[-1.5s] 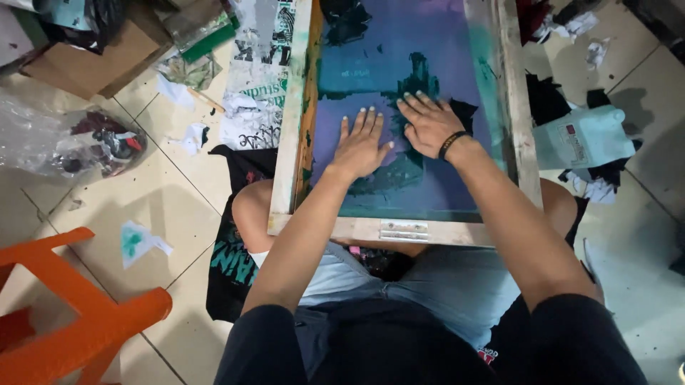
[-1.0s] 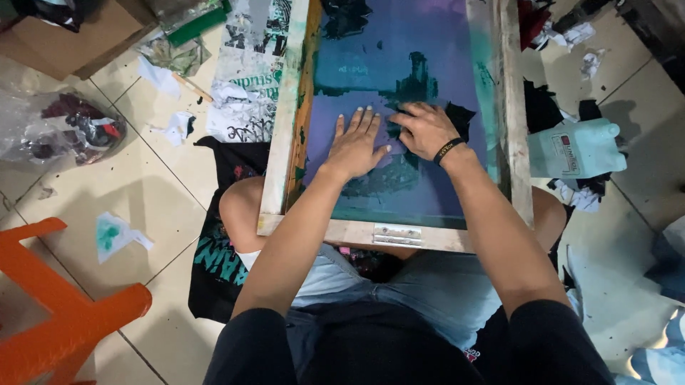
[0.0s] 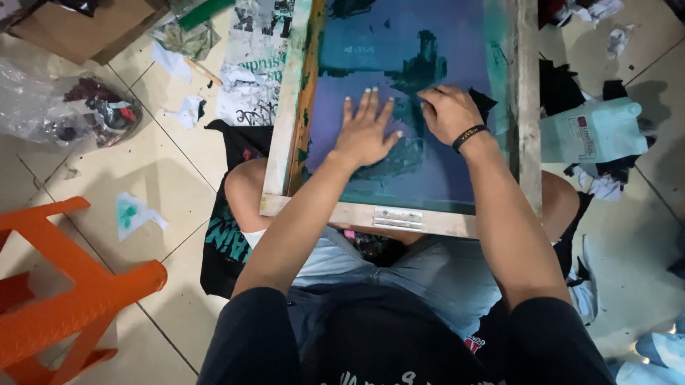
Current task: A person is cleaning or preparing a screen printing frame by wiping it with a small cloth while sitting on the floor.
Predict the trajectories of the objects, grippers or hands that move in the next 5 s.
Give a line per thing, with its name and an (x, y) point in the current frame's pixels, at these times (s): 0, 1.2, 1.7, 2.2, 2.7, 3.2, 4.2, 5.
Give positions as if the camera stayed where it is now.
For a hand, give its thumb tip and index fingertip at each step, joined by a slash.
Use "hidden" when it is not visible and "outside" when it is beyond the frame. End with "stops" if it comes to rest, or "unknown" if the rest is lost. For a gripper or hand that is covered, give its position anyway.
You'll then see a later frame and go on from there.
left hand: (399, 133)/(391, 102) (406, 170)/(396, 133) (407, 174)/(407, 144) (413, 115)/(412, 87) (399, 120)/(398, 94) (392, 186)/(398, 159) (413, 137)/(412, 107) (415, 110)/(414, 82)
right hand: (425, 102)/(417, 94) (420, 105)/(413, 100) (429, 99)/(424, 94) (426, 110)/(422, 101) (409, 116)/(403, 104) (404, 135)/(401, 129) (426, 110)/(423, 93) (421, 114)/(415, 97)

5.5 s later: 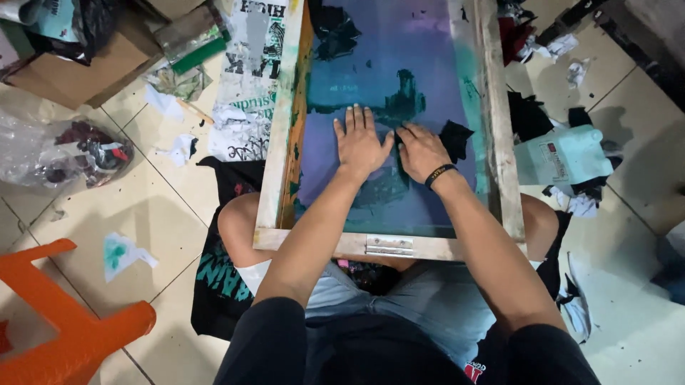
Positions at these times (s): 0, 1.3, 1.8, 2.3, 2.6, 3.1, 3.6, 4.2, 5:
left hand: (392, 133)/(366, 111) (390, 131)/(369, 111) (391, 134)/(385, 117) (421, 180)/(419, 149) (371, 160)/(353, 125) (372, 161)/(354, 124) (370, 161)/(352, 124) (368, 158)/(351, 126) (364, 154)/(348, 125)
right hand: (399, 145)/(396, 129) (399, 144)/(396, 130) (398, 147)/(398, 132) (387, 110)/(389, 104) (372, 108)/(384, 111) (379, 102)/(385, 109) (369, 108)/(384, 107) (363, 96)/(364, 99) (356, 106)/(374, 110)

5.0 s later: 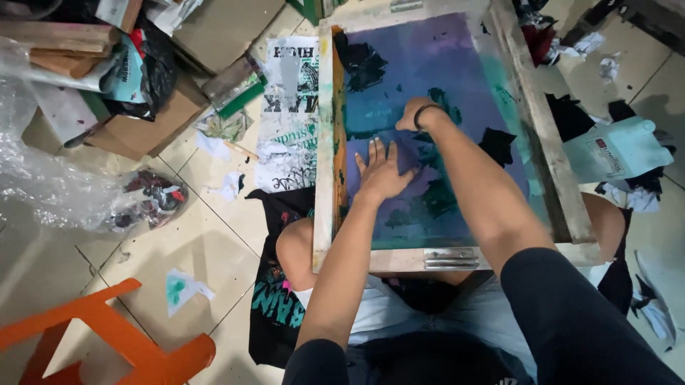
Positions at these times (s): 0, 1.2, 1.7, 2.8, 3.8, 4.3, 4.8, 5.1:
left hand: (414, 170)/(393, 144) (413, 170)/(392, 145) (413, 171)/(391, 147) (410, 170)/(393, 143) (396, 138)/(392, 141) (384, 135)/(388, 139) (382, 131)/(384, 135) (393, 127)/(390, 135)
right hand: (395, 126)/(412, 127) (405, 125)/(413, 129) (397, 122)/(406, 123) (410, 117)/(412, 127) (432, 150)/(427, 146) stops

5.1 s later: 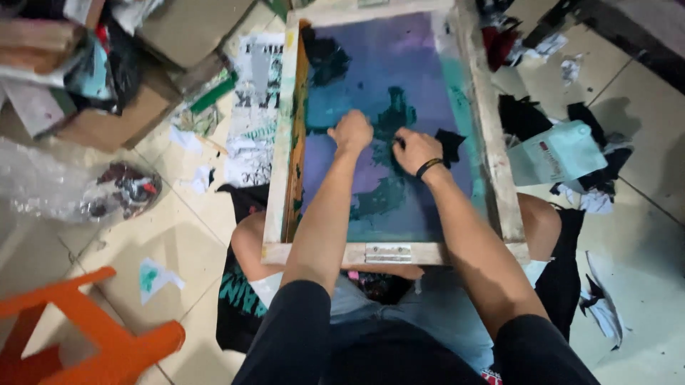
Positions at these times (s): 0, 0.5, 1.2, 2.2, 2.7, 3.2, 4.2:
left hand: (366, 121)/(364, 129) (354, 143)/(348, 125) (351, 150)/(351, 127) (356, 145)/(356, 129) (353, 150)/(354, 128) (358, 146)/(354, 128) (371, 144)/(363, 125)
right hand: (396, 143)/(396, 138) (376, 121)/(381, 117) (375, 119)/(377, 124) (378, 116)/(375, 114) (376, 116)/(381, 121) (375, 116)/(380, 121) (367, 120)/(378, 130)

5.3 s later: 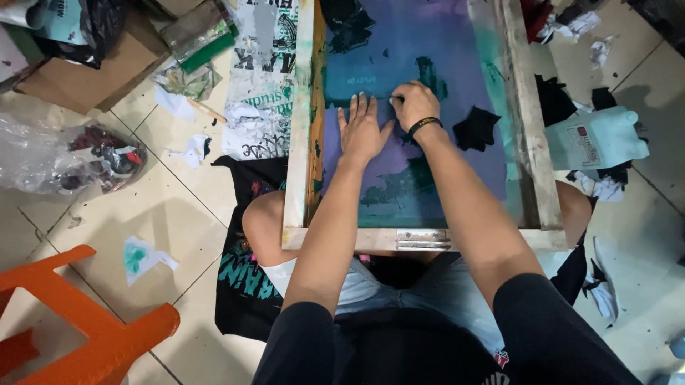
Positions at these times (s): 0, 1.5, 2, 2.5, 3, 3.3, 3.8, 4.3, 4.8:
left hand: (391, 121)/(374, 99) (394, 122)/(375, 99) (391, 125)/(376, 102) (395, 123)/(382, 100) (404, 122)/(382, 96) (404, 123)/(389, 98) (416, 130)/(406, 106) (419, 126)/(394, 99) (372, 108)/(350, 91)
right hand: (396, 99)/(393, 93) (399, 93)/(396, 94) (398, 98)/(395, 98) (397, 97)/(400, 95) (406, 93)/(403, 93) (414, 89)/(411, 97) (418, 87)/(417, 98) (412, 86)/(415, 83) (424, 74)/(426, 45)

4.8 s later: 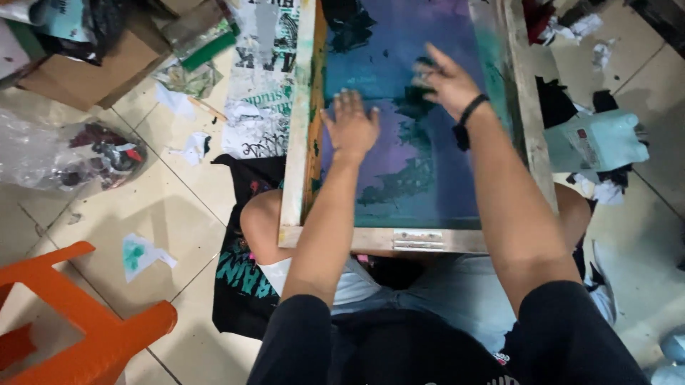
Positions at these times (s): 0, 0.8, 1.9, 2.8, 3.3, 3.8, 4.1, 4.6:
small black cloth: (467, 133) (470, 129) (493, 105) (497, 101) (494, 110) (492, 110) (494, 111) (489, 108)
left hand: (374, 107)/(352, 90) (384, 110)/(367, 91) (433, 206)/(446, 173) (460, 193)/(466, 156) (377, 112)/(352, 90) (456, 201)/(463, 171) (399, 130)/(387, 100) (459, 223)/(476, 188)
right hand: (426, 74)/(429, 45) (465, 133)/(464, 121) (476, 116)/(466, 107) (484, 111)/(476, 96) (462, 122)/(459, 114) (466, 121)/(466, 102) (465, 124)/(463, 103) (478, 117)/(470, 99)

